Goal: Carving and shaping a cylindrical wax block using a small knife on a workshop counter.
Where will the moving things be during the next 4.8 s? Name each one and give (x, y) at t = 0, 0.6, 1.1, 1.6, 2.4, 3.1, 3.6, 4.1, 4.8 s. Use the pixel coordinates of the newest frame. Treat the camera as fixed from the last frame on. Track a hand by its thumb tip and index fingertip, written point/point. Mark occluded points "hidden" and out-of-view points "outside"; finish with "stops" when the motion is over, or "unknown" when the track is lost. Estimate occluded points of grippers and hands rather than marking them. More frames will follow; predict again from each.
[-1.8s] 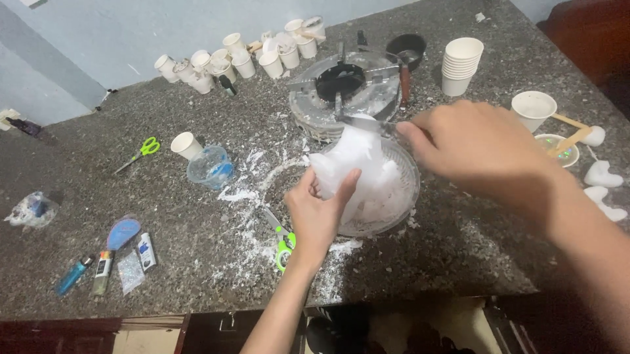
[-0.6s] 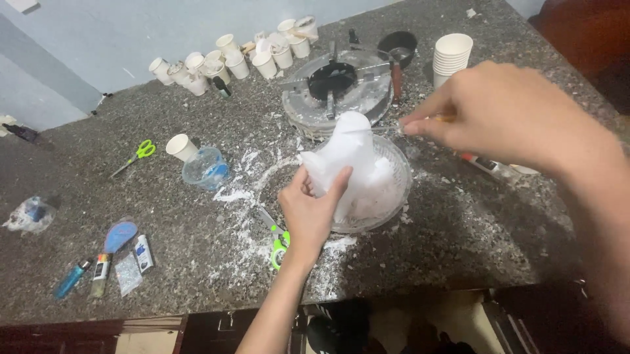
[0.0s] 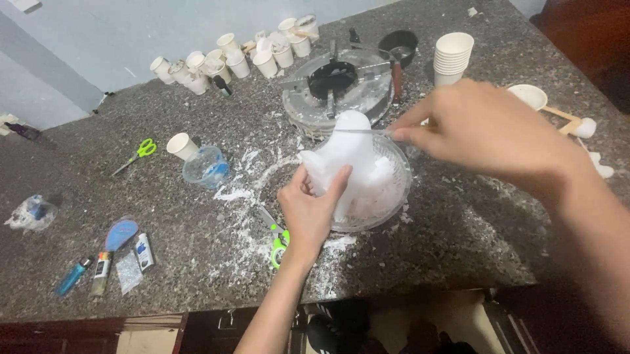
small knife with orange handle: (382, 132) (348, 151) (333, 161) (332, 163) (331, 163) (351, 139) (373, 140) (394, 133) (395, 111)
left hand: (348, 171)/(335, 168) (347, 169)/(330, 185) (343, 171)/(331, 171) (344, 174)/(331, 176) (344, 174)/(332, 173) (356, 175)/(335, 173) (351, 172)/(333, 159) stops
right hand: (390, 136)/(388, 134) (362, 152)/(384, 181) (372, 174)/(353, 168) (368, 190)/(343, 158) (372, 188)/(346, 160) (376, 158)/(370, 144) (389, 146)/(394, 171) (421, 136)/(403, 127) (418, 114)/(407, 106)

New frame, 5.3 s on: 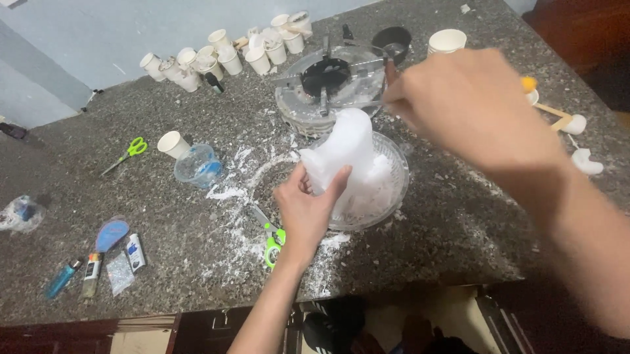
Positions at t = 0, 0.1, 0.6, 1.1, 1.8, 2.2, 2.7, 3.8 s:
small knife with orange handle: (376, 103) (386, 118) (386, 124) (356, 141) (364, 114) (359, 117) (358, 117) (357, 128)
left hand: (349, 171)/(329, 155) (348, 171)/(329, 157) (348, 171)/(329, 157) (349, 172)/(330, 158) (356, 170)/(331, 165) (355, 168)/(330, 164) (353, 169)/(330, 163) (355, 172)/(330, 169)
right hand: (392, 87)/(430, 116) (414, 104)/(450, 128) (405, 123)/(446, 144) (361, 141)/(413, 167) (374, 107)/(409, 150) (372, 120)/(404, 162) (372, 119)/(404, 164) (368, 128)/(401, 172)

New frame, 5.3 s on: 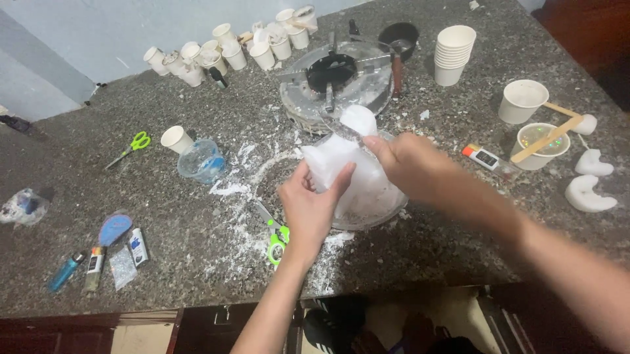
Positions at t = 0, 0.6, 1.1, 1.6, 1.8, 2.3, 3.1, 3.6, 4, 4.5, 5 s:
small knife with orange handle: (356, 139) (355, 140) (354, 139) (351, 140) (351, 140) (350, 143) (344, 153) (344, 155) (344, 155) (341, 157) (338, 158)
right hand: (361, 149)/(397, 187) (364, 182)/(404, 188) (387, 199)/(418, 186) (366, 144)/(374, 186) (360, 143)/(373, 188) (352, 159)/(391, 190) (359, 164)/(379, 187) (364, 173)/(376, 186) (367, 167)/(386, 181) (360, 170)/(374, 188) (360, 171)/(367, 182)

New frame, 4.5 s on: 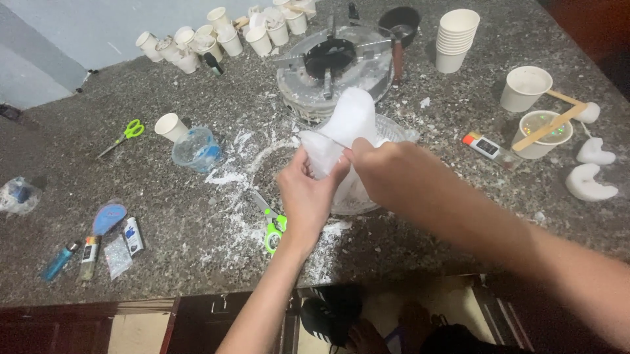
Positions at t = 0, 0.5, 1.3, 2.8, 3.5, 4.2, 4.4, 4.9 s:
small knife with orange handle: (341, 146) (338, 146) (340, 142) (341, 137) (341, 134) (340, 130) (343, 128) (363, 123)
right hand: (360, 159)/(374, 177) (359, 160)/(366, 171) (363, 150)/(365, 159) (371, 138)/(371, 158) (377, 132)/(375, 163) (386, 141)/(368, 169) (385, 139)/(373, 165) (363, 137)/(380, 146)

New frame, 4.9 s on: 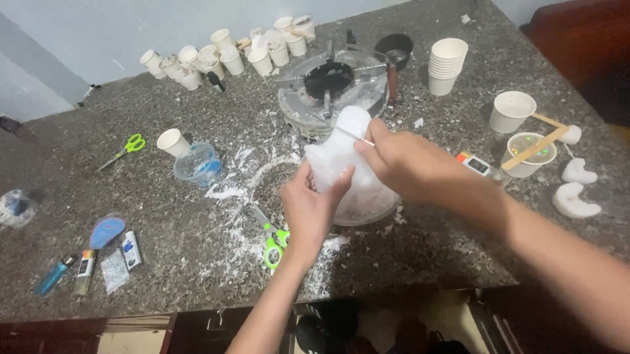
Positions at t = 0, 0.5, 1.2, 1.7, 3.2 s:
small knife with orange handle: (362, 140) (378, 115) (379, 114) (366, 109) (360, 115)
left hand: (357, 173)/(332, 167) (354, 172)/(332, 154) (354, 171)/(335, 161) stops
right hand: (362, 153)/(379, 161) (387, 123)/(404, 134) (394, 118)/(393, 106) (380, 113)/(388, 114) (376, 119)/(388, 126)

